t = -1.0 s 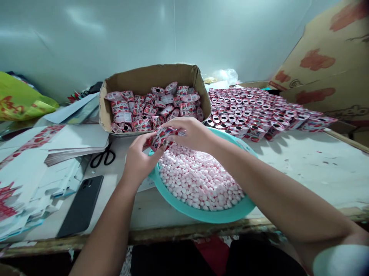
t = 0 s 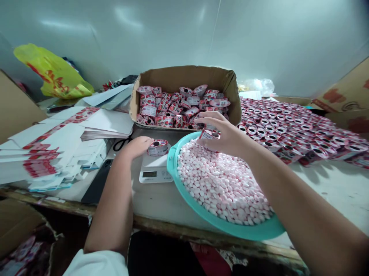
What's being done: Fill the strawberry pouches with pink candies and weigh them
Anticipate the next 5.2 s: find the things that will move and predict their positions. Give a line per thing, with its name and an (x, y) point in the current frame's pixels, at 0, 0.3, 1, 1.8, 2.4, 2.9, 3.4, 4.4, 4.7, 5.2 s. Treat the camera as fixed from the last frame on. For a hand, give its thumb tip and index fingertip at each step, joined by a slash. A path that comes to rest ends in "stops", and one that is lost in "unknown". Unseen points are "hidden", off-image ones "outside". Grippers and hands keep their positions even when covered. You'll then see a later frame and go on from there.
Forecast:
left hand: (155, 139)/(155, 145) (146, 127)/(147, 136) (148, 127)/(148, 135) (145, 125)/(148, 128) (147, 135)/(148, 140) (140, 134)/(142, 139) (137, 161)/(138, 160) (120, 207)/(123, 202) (127, 199)/(130, 192) (150, 173)/(155, 171)
right hand: (197, 143)/(193, 125) (197, 178)/(182, 162) (194, 149)/(193, 148) (179, 139)/(179, 138) (155, 143)/(153, 141) (158, 143)/(153, 140) (206, 154)/(202, 155) (217, 175)/(210, 170) (218, 173)/(211, 169) (219, 172)/(212, 170)

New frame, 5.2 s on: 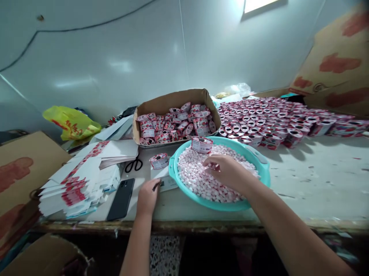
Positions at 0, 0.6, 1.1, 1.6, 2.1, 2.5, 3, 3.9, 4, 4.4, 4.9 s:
left hand: (159, 183)/(162, 181) (162, 188)/(164, 189) (157, 157)/(160, 155) (162, 156)/(162, 158) (139, 147)/(142, 152) (138, 152)/(140, 143) (144, 153)/(148, 148) (149, 154)/(150, 148) (149, 154)/(150, 148) (153, 156)/(154, 151) (158, 161)/(158, 150)
right hand: (208, 168)/(203, 168) (209, 169)/(205, 169) (212, 179)/(207, 183) (212, 176)/(206, 175) (187, 156)/(185, 159) (159, 152)/(158, 153) (164, 149)/(164, 149) (162, 152)/(159, 155) (161, 153)/(158, 155) (167, 149)/(164, 151) (190, 164)/(181, 162)

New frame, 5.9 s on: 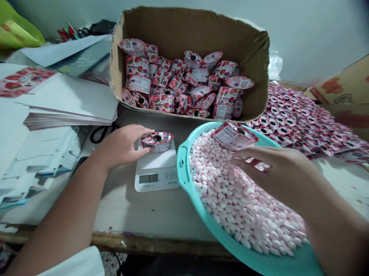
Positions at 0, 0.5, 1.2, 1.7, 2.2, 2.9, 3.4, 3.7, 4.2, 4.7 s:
strawberry candy pouch: (157, 142) (187, 143) (188, 139) (195, 144) (200, 155) (201, 151) (206, 160) (208, 162) (196, 148) (182, 137)
left hand: (152, 148)/(154, 134) (185, 147)/(191, 129) (181, 148)/(191, 129) (184, 155)/(208, 136) (192, 164)/(221, 148) (192, 163)/(221, 148) (201, 169)/(227, 155) (201, 171)/(230, 156) (192, 159)/(209, 144) (183, 148)/(183, 125)
right hand: (234, 159)/(230, 161) (243, 155)/(231, 144) (241, 156)/(231, 141) (234, 164)/(223, 161) (231, 169)/(212, 160) (244, 171)/(224, 174) (224, 174)/(208, 164) (225, 172)/(210, 163) (238, 168)/(222, 164) (240, 164)/(227, 165)

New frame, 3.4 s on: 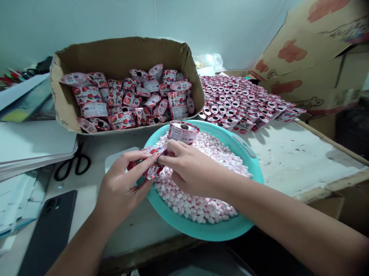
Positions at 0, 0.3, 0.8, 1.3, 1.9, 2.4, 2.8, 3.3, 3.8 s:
strawberry candy pouch: (151, 163) (152, 165) (144, 156) (130, 150) (123, 162) (123, 169) stops
left hand: (150, 172)/(159, 155) (151, 174)/(159, 155) (143, 166)/(148, 149) (132, 159)/(125, 140) (124, 168)/(118, 154) (148, 256)/(157, 263) (166, 270)/(175, 267) (171, 261)/(171, 261) (178, 255)/(181, 252)
right hand: (172, 170)/(160, 165) (173, 167)/(160, 164) (184, 160)/(172, 161) (184, 156)/(175, 161) (178, 158)/(174, 162) (175, 167)/(169, 166) (181, 175)/(176, 175) stops

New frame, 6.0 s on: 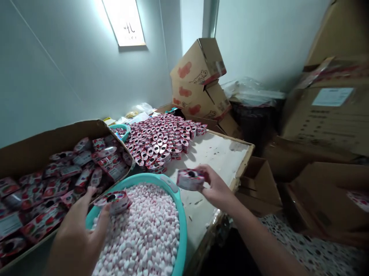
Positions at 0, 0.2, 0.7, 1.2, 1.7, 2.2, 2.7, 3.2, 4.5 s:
strawberry candy pouch: (191, 179) (197, 178) (172, 159) hidden hidden hidden hidden hidden hidden
strawberry candy pouch: (114, 203) (116, 204) (115, 206) (113, 208) (73, 232) outside outside stops
strawberry candy pouch: hidden hidden hidden hidden hidden hidden (45, 218) (88, 233) (106, 239)
left hand: (111, 208)/(99, 185) (116, 209)/(111, 195) unknown
right hand: (195, 185)/(192, 172) (202, 181)/(198, 174) (180, 158)/(171, 151) (159, 163)/(147, 159) (145, 247)/(128, 209) (143, 242)/(129, 222) (146, 241)/(132, 225) (139, 258)/(116, 228) (144, 229)/(137, 227)

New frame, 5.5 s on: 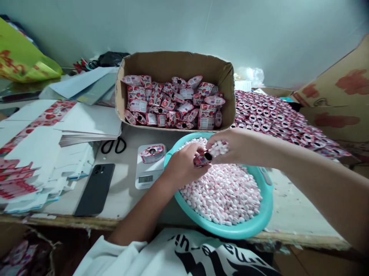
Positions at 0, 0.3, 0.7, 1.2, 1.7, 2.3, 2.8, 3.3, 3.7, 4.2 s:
left hand: (208, 165)/(206, 155) (209, 164)/(205, 154) (209, 165)/(206, 153) (206, 163)/(204, 151) (205, 166)/(221, 148) (204, 165)/(214, 152) (202, 164)/(202, 146) (203, 163)/(200, 145) (201, 165)/(209, 148) (201, 165)/(209, 155)
right hand: (212, 160)/(208, 152) (213, 158)/(208, 152) (219, 156)/(212, 147) (222, 206)/(212, 166) unknown

